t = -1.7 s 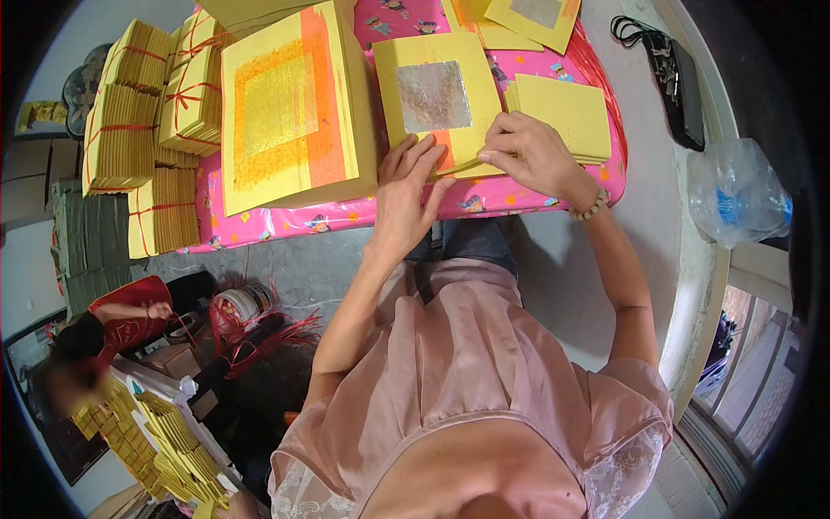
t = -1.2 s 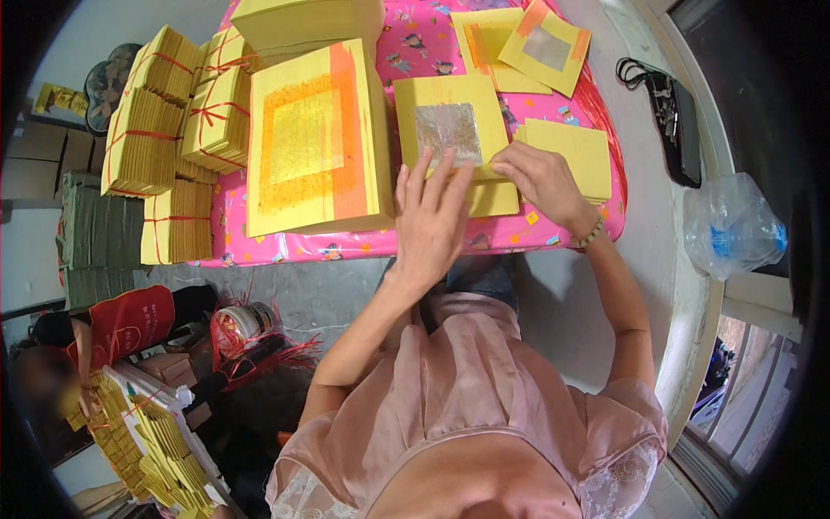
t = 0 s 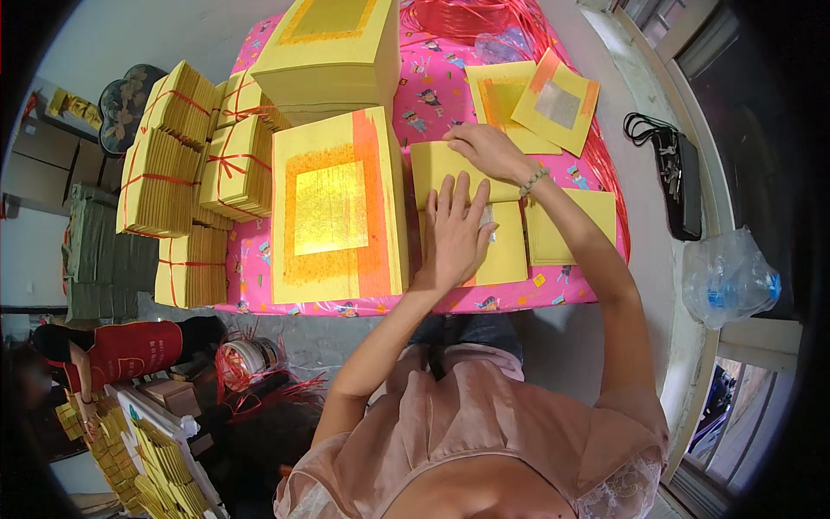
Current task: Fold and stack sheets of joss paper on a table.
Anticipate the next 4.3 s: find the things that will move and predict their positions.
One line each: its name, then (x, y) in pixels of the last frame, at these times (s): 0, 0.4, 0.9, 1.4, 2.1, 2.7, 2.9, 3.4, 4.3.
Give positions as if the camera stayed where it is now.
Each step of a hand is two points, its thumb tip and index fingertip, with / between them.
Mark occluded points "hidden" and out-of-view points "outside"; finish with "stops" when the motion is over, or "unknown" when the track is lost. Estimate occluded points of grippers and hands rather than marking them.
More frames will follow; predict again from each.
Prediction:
yellow joss paper with silver foil square: (462, 173) (461, 173) (461, 174) (460, 171) (462, 173) (461, 173) (465, 170) (462, 174) (566, 223)
right hand: (453, 142)/(453, 136) (452, 148)/(451, 142) (451, 149)/(451, 142) (503, 213)/(490, 182) (488, 234)/(494, 190) (486, 213)/(486, 187) (489, 201)/(488, 183) (496, 203)/(496, 184) (591, 230)/(603, 215)

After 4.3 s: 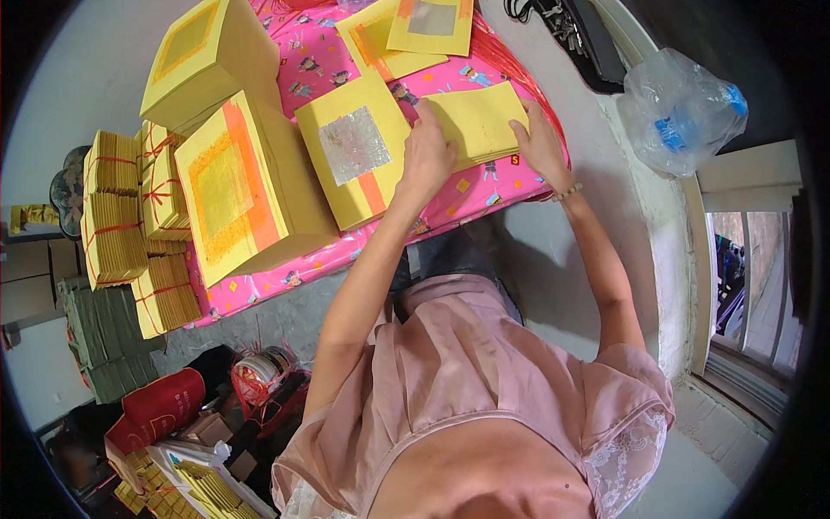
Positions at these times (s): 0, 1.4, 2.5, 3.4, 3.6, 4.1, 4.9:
yellow joss paper with silver foil square: (355, 147) (355, 147) (355, 147) (331, 172) (330, 172) (328, 168) (315, 138)
left hand: (450, 144)/(422, 102) (458, 157)/(459, 144) (386, 228)/(336, 205) (373, 213)/(370, 195) (371, 212)/(371, 196) (369, 211)/(368, 198) (405, 207)/(395, 175)
right hand: (512, 123)/(521, 104) (490, 127)/(492, 96) (436, 190)/(415, 162) (426, 174)/(427, 167) (424, 174)/(426, 167) (428, 192)/(416, 166) (395, 128)/(394, 123)

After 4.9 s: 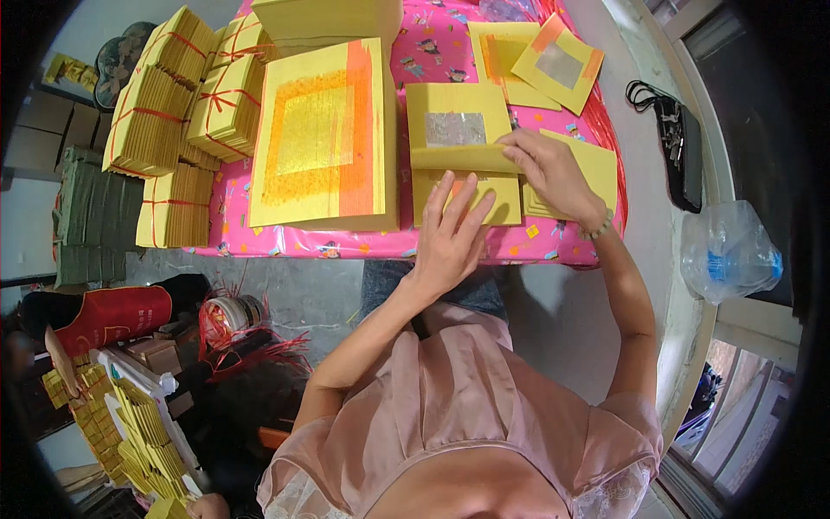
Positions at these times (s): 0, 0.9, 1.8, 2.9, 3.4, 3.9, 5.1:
yellow joss paper with silver foil square: (458, 128) (462, 114) (460, 114) (460, 116) (457, 113) (458, 113) (457, 103)
left hand: (479, 228)/(491, 196) (488, 158)/(472, 114) (489, 161)/(472, 114) (485, 168)/(467, 126) (483, 170)/(465, 129) (472, 172)/(455, 129) (430, 104)/(420, 108)
right hand: (508, 153)/(505, 147) (460, 81)/(458, 78) (449, 87)/(444, 79) (455, 92)/(446, 85) (499, 162)/(487, 135) (493, 174)/(486, 145) (488, 138)/(484, 121)

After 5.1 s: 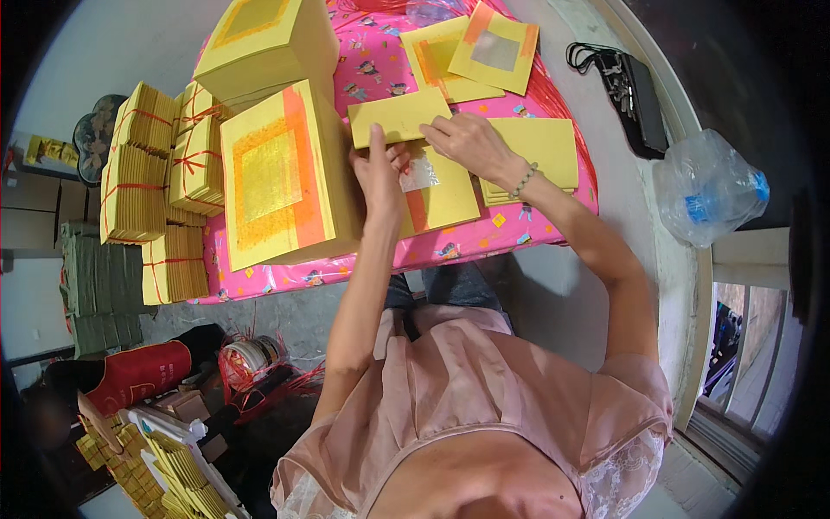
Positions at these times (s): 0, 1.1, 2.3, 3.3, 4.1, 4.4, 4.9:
yellow joss paper with silver foil square: (399, 118) (521, 160) (514, 160) (530, 156) stops
yellow joss paper with V-shaped torn foil: (433, 186) (433, 186) (433, 186) (433, 186) (392, 177) stops
left hand: (374, 126)/(369, 130) (503, 181)/(478, 154) (501, 203)/(510, 188) (427, 235)/(422, 206) (417, 229)/(419, 211) stops
right hand: (438, 143)/(430, 128) (553, 163)/(559, 144) (520, 173)/(524, 143) (466, 227)/(462, 204) (467, 214)/(471, 206) stops

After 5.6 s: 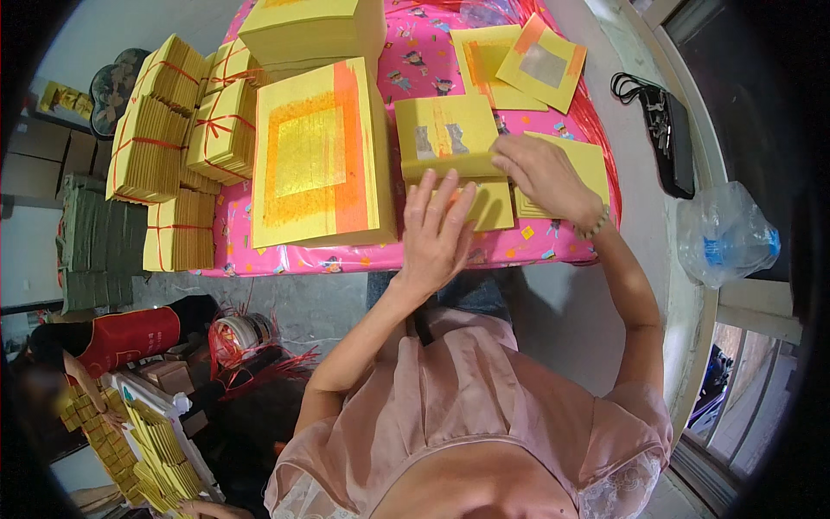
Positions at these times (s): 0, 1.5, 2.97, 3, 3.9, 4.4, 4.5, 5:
yellow joss paper with V-shaped torn foil: (446, 138) (449, 126) (448, 124) (448, 124) (450, 124) (450, 120) (450, 115) (450, 113)
left hand: (465, 222)/(471, 186) (484, 174)/(466, 130) (481, 188)/(462, 141) (481, 188)/(462, 141) (456, 180)/(434, 138) (449, 177)/(435, 142) (450, 168)/(428, 144) (421, 132)/(411, 124)
right hand: (499, 163)/(503, 156) (443, 103)/(441, 99) (488, 173)/(480, 145) (487, 176)/(481, 146) (486, 173)/(479, 147) (480, 152)/(480, 139) (479, 148)/(479, 137) (481, 149)/(481, 132)

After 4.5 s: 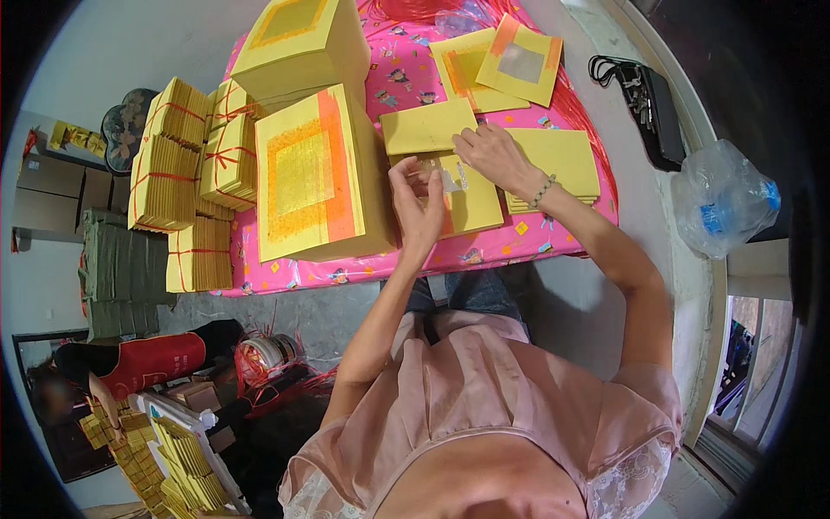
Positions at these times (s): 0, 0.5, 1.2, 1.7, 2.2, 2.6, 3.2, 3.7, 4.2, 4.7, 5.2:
yellow joss paper with V-shaped torn foil: (429, 127) (427, 125) (551, 160) (548, 169) (546, 172) (542, 174) (543, 165) stops
yellow joss paper with ragged silver foil: (462, 195) (462, 195) (462, 195) (462, 195) (462, 195) (462, 195) (462, 195) (462, 195) (418, 180) stops
left hand: (439, 177)/(416, 157) (407, 147)/(399, 140) (519, 169)/(502, 155) (523, 186)/(497, 157) (519, 191)/(522, 159) (519, 193)/(528, 178) (473, 194)/(479, 176) (443, 240)/(442, 213) (440, 234)/(441, 222) stops
right hand: (467, 155)/(465, 144) (467, 155)/(464, 139) (581, 170)/(592, 148) (576, 175)/(584, 154) (574, 177)/(586, 153) (549, 185)/(559, 152) (553, 170)/(557, 143) (484, 232)/(480, 216) (486, 225)/(492, 218) stops

